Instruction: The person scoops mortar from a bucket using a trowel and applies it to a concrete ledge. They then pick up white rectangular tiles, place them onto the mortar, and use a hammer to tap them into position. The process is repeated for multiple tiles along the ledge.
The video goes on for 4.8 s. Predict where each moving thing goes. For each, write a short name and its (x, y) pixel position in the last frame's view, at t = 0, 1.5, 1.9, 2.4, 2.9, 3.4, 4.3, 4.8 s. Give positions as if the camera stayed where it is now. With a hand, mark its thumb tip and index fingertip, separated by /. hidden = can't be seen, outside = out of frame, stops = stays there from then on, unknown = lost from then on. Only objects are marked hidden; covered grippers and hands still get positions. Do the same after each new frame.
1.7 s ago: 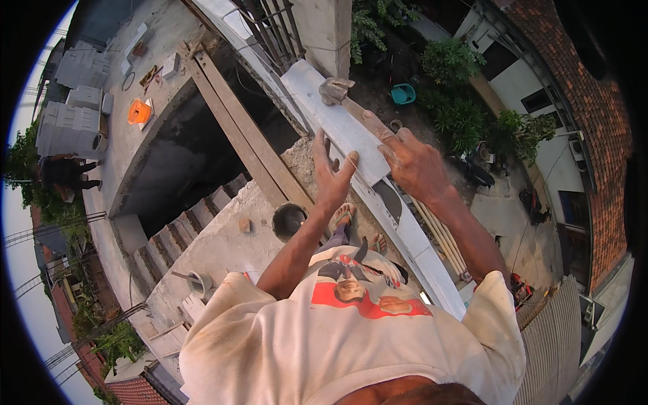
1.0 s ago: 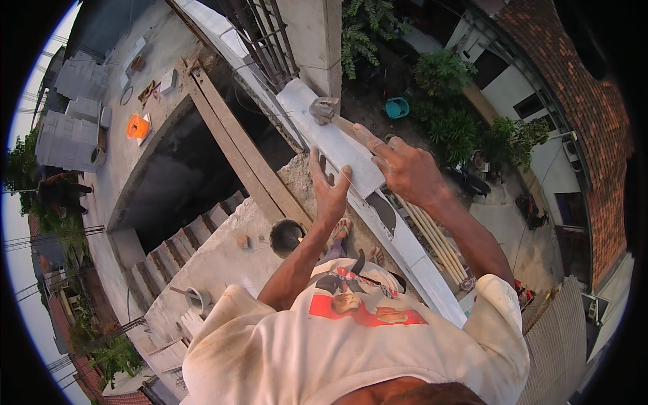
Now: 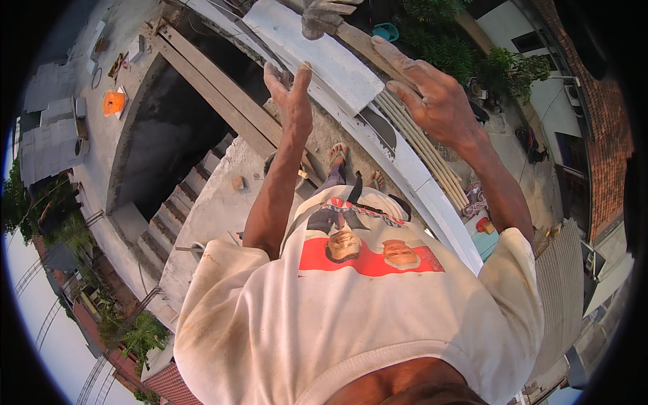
claw hammer with wooden handle: (359, 43) (441, 293) (475, 337) (471, 302) (465, 284) (459, 286) stops
dark mortar bucket: (273, 167) (273, 167) (273, 167) (273, 167) (273, 167) (273, 167) (283, 169) (229, 219)
pointed trowel with wooden handle: hidden (297, 171) (297, 171) (297, 171) (297, 171) (297, 171) (292, 173) (243, 201)
left hand: (307, 68)/(269, 64) (307, 151)/(290, 141) (322, 237)/(322, 232) (317, 247)/(318, 241) (296, 267)/(299, 267) (304, 275)/(304, 277) (263, 187)/(279, 183) (201, 224)/(218, 229)
right hand: (395, 89)/(390, 62) (393, 269)/(401, 256) (448, 309)/(449, 312) (459, 279)/(460, 282) (463, 267)/(461, 269) (406, 253)/(405, 254) (299, 175)/(302, 170) (255, 209)/(252, 203)

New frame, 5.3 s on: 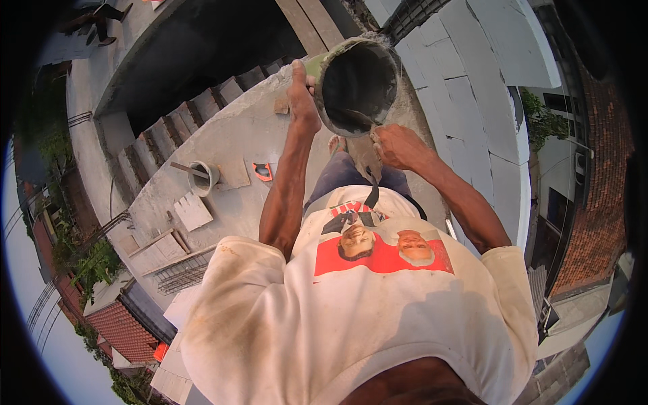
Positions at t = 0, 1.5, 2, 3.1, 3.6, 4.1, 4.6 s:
dark mortar bucket: (356, 87) (401, 98) (432, 112) (422, 119) (378, 119) (388, 114) (400, 114)
pointed trowel with wooden handle: (367, 122) (504, 178) (449, 127) (492, 178) (521, 204) (519, 189) (516, 219)
left hand: (291, 65)/(320, 87) (346, 61)/(373, 80) (414, 53)/(418, 78) (383, 77)/(396, 100) (335, 88)/(352, 95) (347, 80)/(365, 92) (367, 75)/(380, 88)
right hand: (382, 148)/(386, 142) (487, 194)/(501, 187) (442, 154)/(449, 145) (484, 201)/(477, 202) (510, 218)/(516, 213) (512, 190)/(501, 190) (510, 219)/(502, 217)

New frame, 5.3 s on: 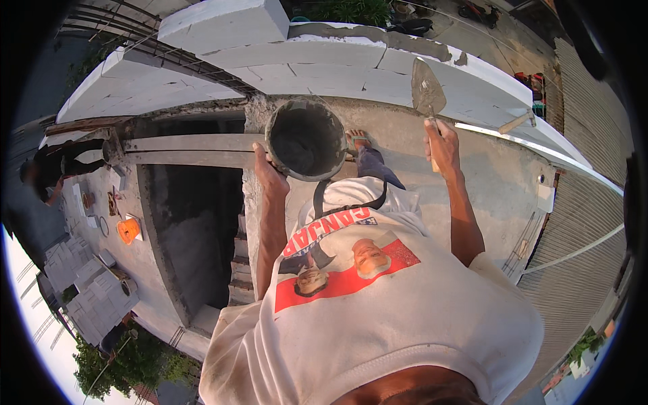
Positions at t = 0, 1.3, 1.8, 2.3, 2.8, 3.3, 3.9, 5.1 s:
dark mortar bucket: (306, 140) (304, 137) (296, 157) (302, 151) (305, 140) (304, 122) (276, 149) (264, 190)
pointed trowel with wooden handle: (429, 99) (431, 91) (487, 88) (478, 94) (336, 130) (319, 132) (313, 92) (282, 37)
left hand: (254, 146)/(280, 140) (254, 142)/(280, 136) (248, 165)/(275, 155) (249, 162)/(278, 154) (245, 140)/(276, 137) (233, 125)/(265, 132) (235, 180)/(258, 177) (230, 224)/(247, 206)
right hand: (422, 124)/(423, 129) (445, 122)/(447, 123) (497, 114)/(497, 97) (476, 123)/(483, 110) (358, 152)/(357, 139) (345, 146)/(343, 140) (331, 118)/(330, 121) (247, 63)/(267, 53)

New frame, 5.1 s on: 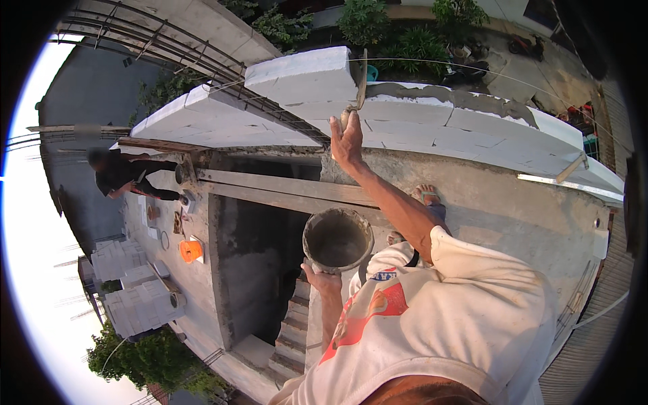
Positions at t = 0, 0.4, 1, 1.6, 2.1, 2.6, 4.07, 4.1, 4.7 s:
dark mortar bucket: (337, 239) (343, 232) (354, 229) (380, 228) (387, 221) (380, 208) (374, 217) stops
pointed trowel with wooden handle: (360, 96) (372, 136) (351, 163) (307, 123) (377, 124) (404, 198) (389, 211) stops
left hand: (301, 266)/(320, 252) (306, 256)/(325, 242) (318, 253)/(337, 239) (360, 261)/(371, 249) (372, 255)/(382, 242) (370, 238)/(379, 226) (450, 292)/(448, 290) (453, 295)/(452, 291) outside
right hand: (330, 120)/(347, 111) (364, 168)/(360, 163) (368, 165)/(360, 190) (315, 129)/(325, 134) (390, 133)/(395, 138) (416, 209)/(417, 205) (489, 196)/(493, 194) (489, 192)/(493, 189) (409, 343)/(404, 339)

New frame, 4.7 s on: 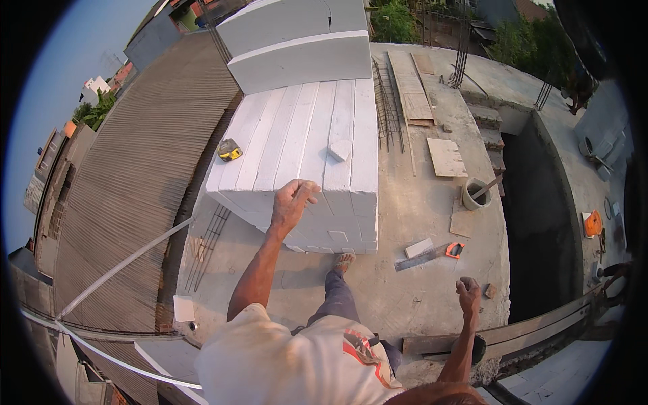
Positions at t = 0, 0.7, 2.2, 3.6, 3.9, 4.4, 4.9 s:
white rectangular block: (302, 61) (303, 63) (419, 257) outside outside hidden outside
left hand: (310, 184)/(315, 186) (228, 56)/(224, 66) (400, 185)/(449, 146) (372, 372)/(379, 363) outside unknown
right hand: (460, 283)/(462, 280) (368, 21)/(385, 21) (405, 391)/(423, 370) outside outside unknown

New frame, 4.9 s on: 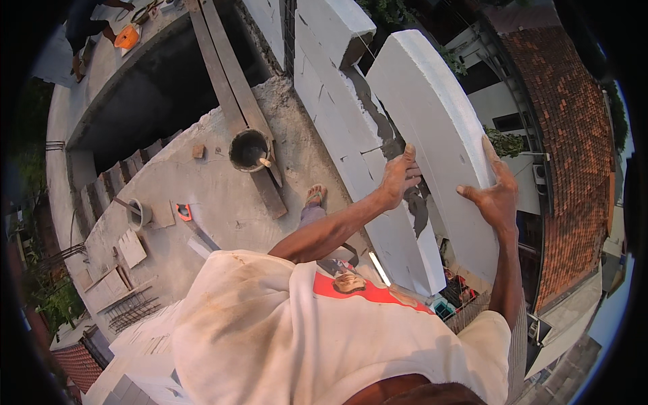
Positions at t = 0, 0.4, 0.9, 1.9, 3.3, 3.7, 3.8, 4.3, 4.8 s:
claw hammer with wooden handle: (413, 293) (413, 293) (413, 293) (413, 293) (410, 300) (417, 319) (410, 306) (417, 282) (414, 278)
white rectangular block: (440, 142) (408, 129) (401, 130) (412, 149) (444, 202) (444, 202) (445, 204) (446, 205) (447, 209)
left hand: (411, 146)/(420, 158) (381, 126)/(392, 145) (380, 127)/(380, 142) (380, 127)/(373, 136) (483, 198)/(480, 181) (434, 186)/(449, 180) (427, 192)/(442, 190) (428, 197)/(440, 190) (431, 204)/(441, 195)
right hand: (463, 193)/(486, 141) (421, 170)/(441, 121) (414, 167)/(434, 120) (408, 160)/(427, 127) (408, 293)/(403, 295) (409, 316)/(409, 314) (403, 306)/(408, 305) (411, 279)/(412, 276) (405, 279)/(412, 276)

